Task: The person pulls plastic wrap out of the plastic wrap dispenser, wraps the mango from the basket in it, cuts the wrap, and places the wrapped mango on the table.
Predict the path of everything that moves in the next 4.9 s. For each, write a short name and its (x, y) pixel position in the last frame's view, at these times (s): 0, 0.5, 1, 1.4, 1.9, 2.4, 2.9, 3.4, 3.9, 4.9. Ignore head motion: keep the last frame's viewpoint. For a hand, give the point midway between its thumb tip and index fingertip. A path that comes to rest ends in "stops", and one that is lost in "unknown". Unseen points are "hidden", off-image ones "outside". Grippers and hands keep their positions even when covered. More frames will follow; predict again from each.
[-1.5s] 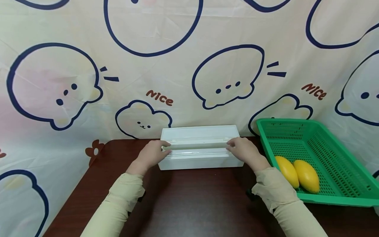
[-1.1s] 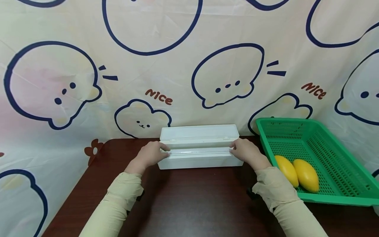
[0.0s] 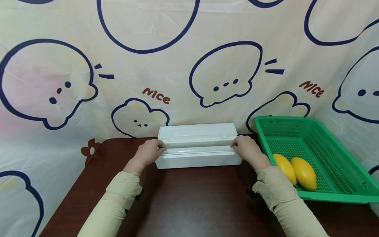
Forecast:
clear plastic wrap sheet: (198, 149) (198, 147) (198, 145) (198, 144) (198, 142) (198, 140) stops
left hand: (161, 150) (161, 147) (160, 144) (159, 141) (157, 138) (157, 135) (155, 132) (154, 131) (152, 130) (148, 134)
right hand: (228, 147) (229, 143) (229, 139) (230, 136) (232, 133) (234, 130) (234, 127) (236, 125) (238, 123) (244, 126)

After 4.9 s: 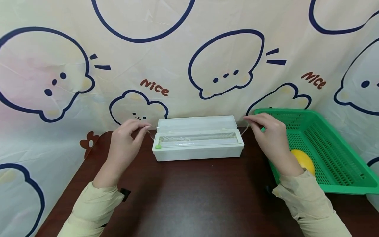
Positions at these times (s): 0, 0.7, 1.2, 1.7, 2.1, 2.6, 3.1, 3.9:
clear plastic wrap sheet: (198, 132) (198, 145) (200, 166) (201, 171) stops
left hand: (146, 127) (144, 153) (151, 184) (159, 190) (157, 194) stops
right hand: (243, 120) (246, 146) (245, 181) (242, 193) (238, 195) (237, 195) (237, 196) (244, 192)

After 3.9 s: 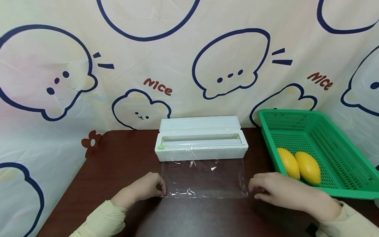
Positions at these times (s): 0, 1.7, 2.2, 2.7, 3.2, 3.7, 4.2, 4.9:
yellow mango: (308, 168) hidden hidden (309, 153) (306, 144) (296, 141) (261, 145) (218, 159)

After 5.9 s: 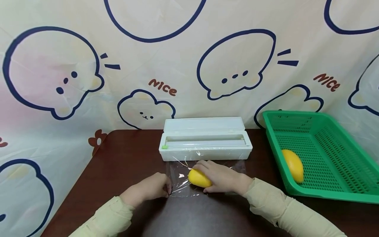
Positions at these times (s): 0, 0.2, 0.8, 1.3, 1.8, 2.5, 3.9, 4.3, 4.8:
clear plastic wrap sheet: (186, 176) (186, 176) (186, 174) (186, 173) (191, 167) (199, 161) (200, 159) (212, 165) (219, 169)
left hand: (164, 196) (164, 196) (163, 196) (164, 193) (171, 178) (186, 175) (194, 176) stops
right hand: (194, 180) (194, 181) (195, 181) (195, 181) (195, 180) (196, 180) (202, 180) (217, 174) (241, 191)

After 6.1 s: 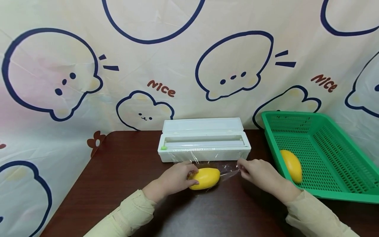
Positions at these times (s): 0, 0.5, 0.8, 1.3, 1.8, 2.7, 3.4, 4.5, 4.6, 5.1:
clear plastic wrap sheet: (214, 167) (209, 165) (205, 164) (204, 163) (204, 161) (204, 158) (204, 157) (201, 154) stops
yellow mango: (204, 178) (204, 178) (205, 179) (204, 179) (204, 178) (204, 174) (204, 172) (200, 166) stops
left hand: (194, 178) (194, 178) (195, 178) (196, 178) (197, 175) (199, 178) (198, 171) (195, 161) (194, 160) (193, 155)
right hand: (238, 170) (221, 160) (210, 162) (208, 170) (206, 178) (203, 172) (206, 168) (199, 172) (198, 169) (199, 164)

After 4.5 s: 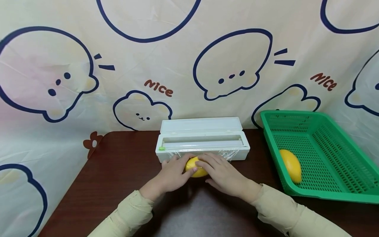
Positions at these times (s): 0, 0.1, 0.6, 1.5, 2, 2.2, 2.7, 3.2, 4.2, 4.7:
yellow mango: (198, 167) (198, 166) (198, 164) (201, 161) (202, 161) (201, 160) (201, 160) (201, 162) (201, 164) (201, 166)
right hand: (197, 173) (196, 170) (197, 165) (198, 159) (203, 162) (204, 158) (204, 158) (206, 161) (205, 163) (204, 165)

